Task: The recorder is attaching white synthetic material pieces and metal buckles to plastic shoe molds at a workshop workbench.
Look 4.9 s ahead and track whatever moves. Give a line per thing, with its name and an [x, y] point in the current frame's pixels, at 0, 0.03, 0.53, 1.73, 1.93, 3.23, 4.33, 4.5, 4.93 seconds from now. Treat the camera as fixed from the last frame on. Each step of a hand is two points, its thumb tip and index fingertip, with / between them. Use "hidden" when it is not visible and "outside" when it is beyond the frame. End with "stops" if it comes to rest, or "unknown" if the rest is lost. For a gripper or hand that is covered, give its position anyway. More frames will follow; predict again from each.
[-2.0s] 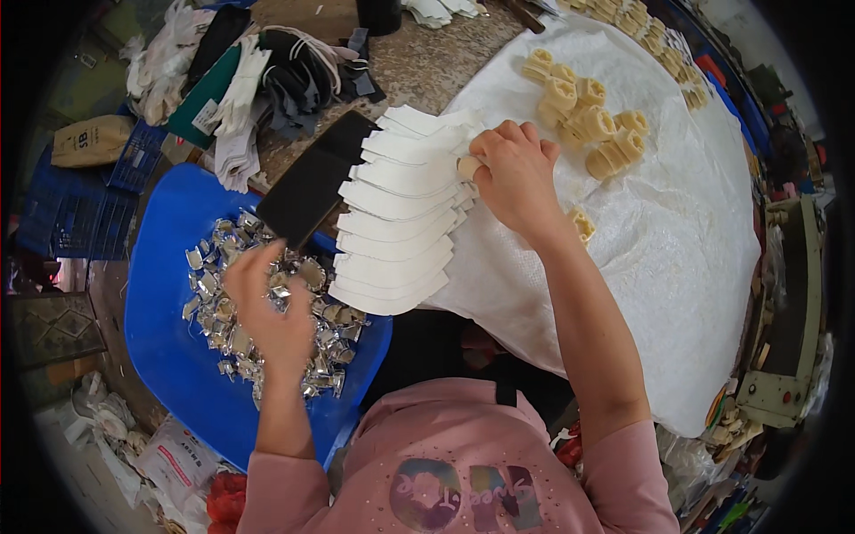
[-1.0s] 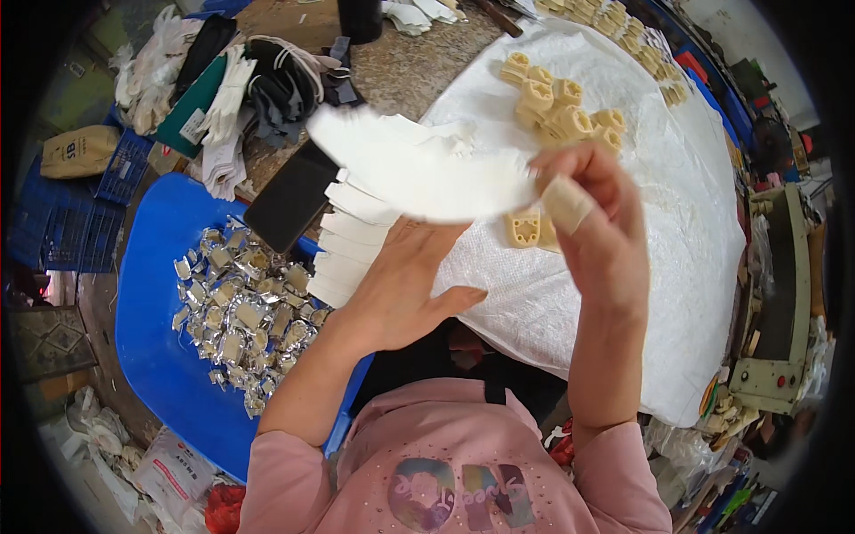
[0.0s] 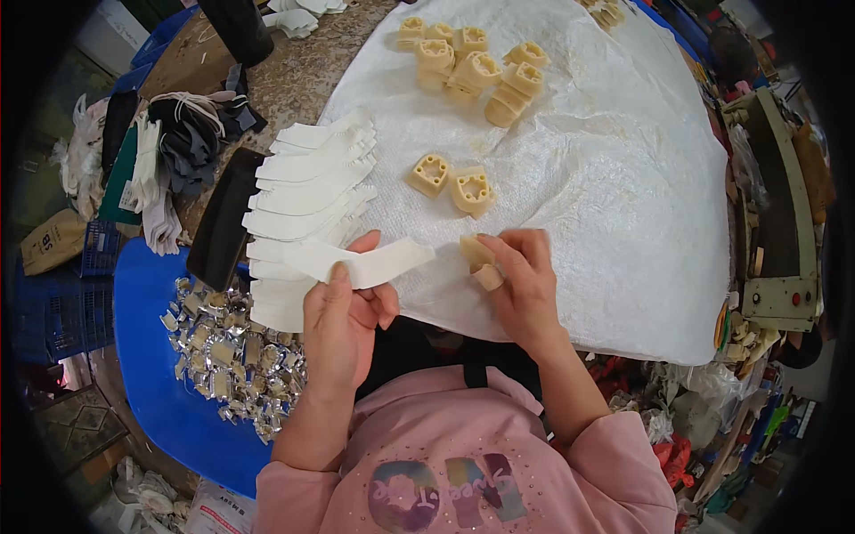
beige plastic heel block: [476, 251] [477, 255] [471, 311] [457, 284] [456, 285] [436, 304] [470, 326] [461, 319] [465, 299]
white strip with silver face: [361, 264] [363, 266] [413, 282] [432, 289] [435, 288] [454, 283] [476, 314] [460, 305] [442, 288]
left hand: [338, 265]/[375, 239] [341, 267]/[380, 242] [419, 292]/[455, 261] [426, 302]/[430, 275] [425, 305]/[433, 281] [430, 316]/[429, 316] [447, 328]/[449, 334] [454, 321]/[448, 326] [447, 294]/[440, 279]
right hand: [482, 274]/[481, 241] [486, 274]/[486, 242] [475, 304]/[488, 295] [475, 311]/[460, 291] [471, 303]/[467, 287] [483, 296]/[471, 282] [475, 320]/[461, 274] [462, 312]/[451, 264] [475, 291]/[468, 264]

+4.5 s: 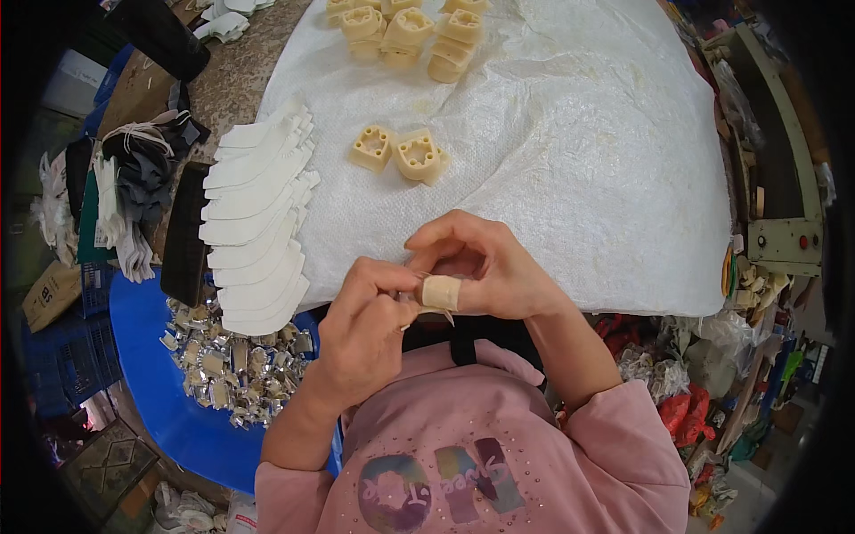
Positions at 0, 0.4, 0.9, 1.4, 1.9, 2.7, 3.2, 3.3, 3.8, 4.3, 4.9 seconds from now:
beige plastic heel block: [417, 302] [418, 280] [424, 276] [427, 256] [412, 299] [396, 287] [386, 263] [392, 262] [417, 289] [415, 290] [395, 280]
white strip with silver face: [421, 284] [395, 270] [404, 275] [406, 269] [397, 275] [385, 278] [383, 259] [389, 253] [407, 311] [423, 313] [410, 305]
left hand: [416, 303]/[407, 310] [402, 275]/[393, 260] [420, 279]/[410, 268] [418, 312]/[403, 271] [388, 291]/[386, 223] [384, 285]/[370, 233] [380, 299]/[353, 198] [403, 341]/[350, 213] [410, 303]/[408, 253] [439, 294]/[400, 264] [418, 273]/[370, 259]
right hand: [425, 292]/[407, 241] [433, 267]/[420, 239] [431, 273]/[430, 260] [435, 285]/[425, 212] [417, 301]/[400, 259] [408, 295]/[371, 260] [401, 272]/[399, 233] [399, 276]/[404, 251] [425, 264]/[429, 263] [434, 260]/[409, 257] [412, 259]/[388, 244]

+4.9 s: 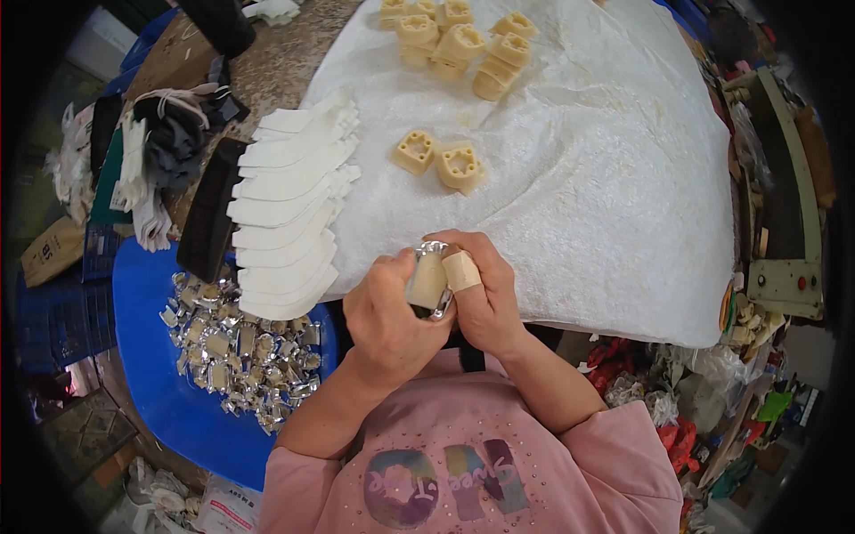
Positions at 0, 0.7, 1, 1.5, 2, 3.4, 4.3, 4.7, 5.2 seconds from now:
beige plastic heel block: [429, 280] [189, 338] hidden hidden hidden hidden hidden hidden hidden
white strip with silver face: [440, 306] [197, 347] hidden hidden hidden hidden hidden hidden hidden
beige plastic heel block: [460, 166] [460, 166] [460, 166] [460, 166] [460, 166] [460, 166] [475, 173] [475, 176] [488, 152]
white strip with silver face: hidden hidden hidden [271, 191] [307, 191] [455, 246] [471, 217] [497, 229] [500, 214]
left hand: [449, 276]/[410, 257] [196, 340]/[168, 326] [253, 266]/[239, 240] [303, 247]/[298, 214] [301, 249]/[299, 225] [322, 263]/[310, 210] [466, 211]/[480, 199] [482, 233]/[511, 196] [473, 223]/[506, 184]
right hand: [448, 262]/[425, 246] [367, 156]/[344, 135] [324, 164]/[290, 153] [285, 193]/[265, 181] [301, 175]/[278, 171] [451, 257]/[441, 223] [468, 192]/[475, 162] [477, 195]/[484, 137] [487, 178]/[506, 118]

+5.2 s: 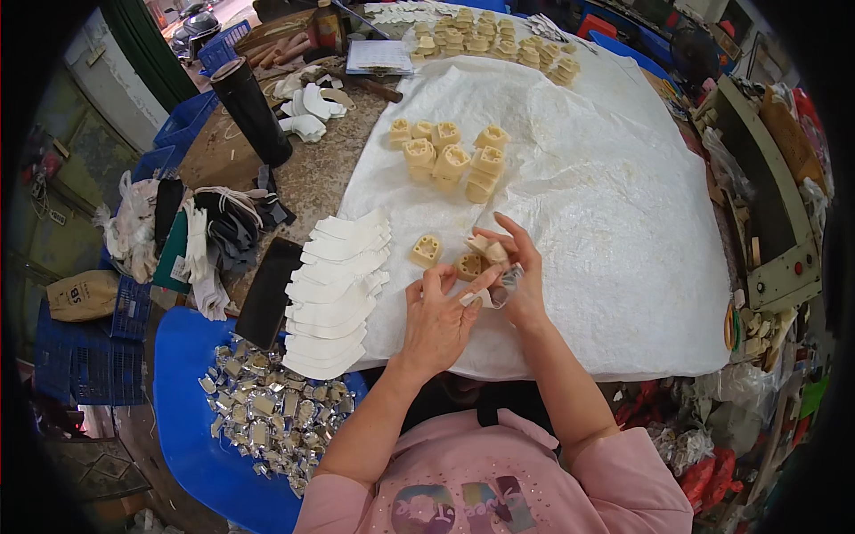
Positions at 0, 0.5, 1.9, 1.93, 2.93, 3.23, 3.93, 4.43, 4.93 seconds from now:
beige plastic heel block: [482, 246] [525, 257] [464, 338] [464, 339] [470, 343] [470, 355] [434, 338] [467, 353] [451, 344]
white strip with silver face: [493, 292] [435, 300] [435, 340] [435, 340] [455, 350] [461, 352] [450, 314] [473, 341] [463, 341]
left hand: [474, 302]/[495, 269] [430, 302]/[446, 287] [437, 351]/[450, 325] [436, 348]/[447, 322] [452, 348]/[452, 334] [465, 348]/[456, 349] [435, 355]/[429, 353] [452, 367]/[456, 363] [447, 355]/[440, 358]
right hand: [483, 266]/[492, 217] [542, 266]/[527, 239] [472, 342]/[473, 326] [472, 343]/[473, 327] [484, 355]/[470, 342] [483, 361]/[467, 352] [478, 351]/[481, 330] [498, 345]/[477, 339] [479, 340]/[466, 331]

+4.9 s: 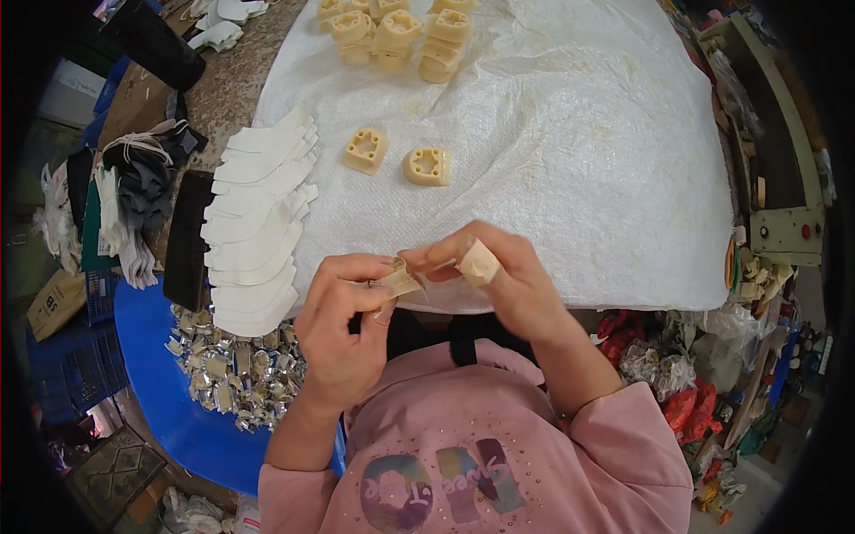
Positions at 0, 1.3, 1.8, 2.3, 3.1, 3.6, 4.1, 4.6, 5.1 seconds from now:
beige plastic heel block: [399, 279] [429, 283] [427, 269] [415, 297] [402, 293] [394, 263] [422, 293] [425, 297] [413, 287]
white strip with silver face: [417, 272] [409, 282] [406, 282] [404, 274] [396, 283] [393, 257] [411, 316] [432, 321] [428, 304]
left hand: [398, 293]/[387, 300] [421, 282]/[414, 276] [415, 325]/[404, 281] [394, 298]/[396, 230] [386, 288]/[365, 228] [420, 314]/[350, 212] [418, 307]/[411, 258] [446, 297]/[408, 270] [438, 282]/[389, 268]
right hand: [440, 270]/[422, 256] [428, 275]/[428, 264] [437, 301]/[426, 236] [420, 313]/[412, 260] [414, 300]/[380, 264] [406, 289]/[413, 254] [440, 257]/[436, 273] [447, 255]/[427, 268] [430, 253]/[401, 257]

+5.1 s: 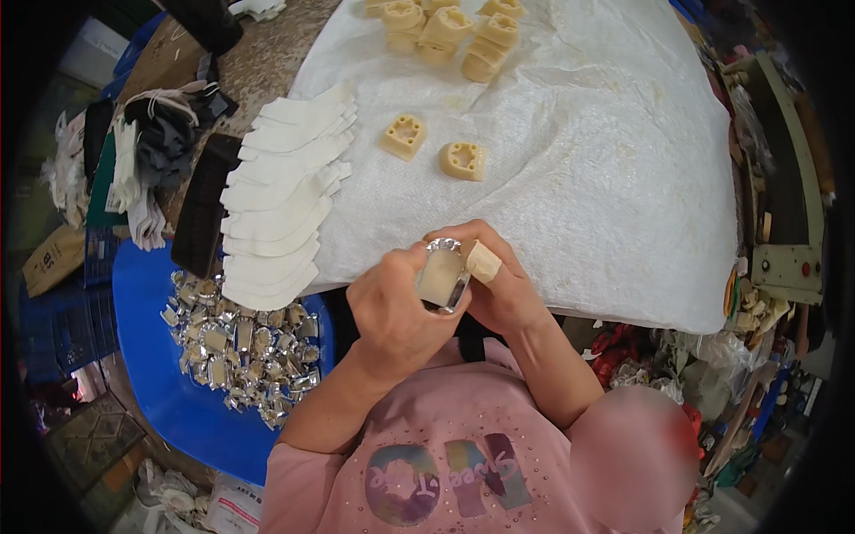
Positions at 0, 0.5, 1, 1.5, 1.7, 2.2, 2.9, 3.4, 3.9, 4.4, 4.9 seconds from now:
beige plastic heel block: [442, 275] [295, 280] hidden hidden hidden hidden hidden hidden hidden hidden hidden
white strip with silver face: [456, 294] [311, 287] hidden hidden hidden hidden hidden hidden hidden hidden hidden
beige plastic heel block: [464, 160] [464, 160] [464, 160] [464, 160] [464, 160] [464, 160] [476, 218] [448, 281] [442, 278] [430, 257] [438, 244]
white strip with silver face: hidden hidden [296, 234] [293, 193] [284, 123] [349, 218] [370, 234] [387, 255] [390, 273] [403, 261] [421, 254]
left hand: [465, 274]/[423, 253] [316, 286]/[270, 259] [257, 295]/[239, 269] [361, 264]/[350, 223] [352, 267]/[345, 237] [332, 226]/[373, 203] [343, 237]/[379, 211] [387, 262]/[429, 229] [394, 272]/[425, 234] [394, 266]/[403, 249] [418, 276]/[426, 237]
right hand: [464, 243]/[435, 244] [395, 230]/[356, 198] [369, 186]/[332, 175] [333, 164]/[302, 157] [390, 89]/[358, 65] [490, 186]/[480, 131] [499, 232]/[479, 202] [450, 277]/[462, 256] [451, 276]/[454, 256] [459, 282]/[448, 264] [459, 265]/[452, 254]

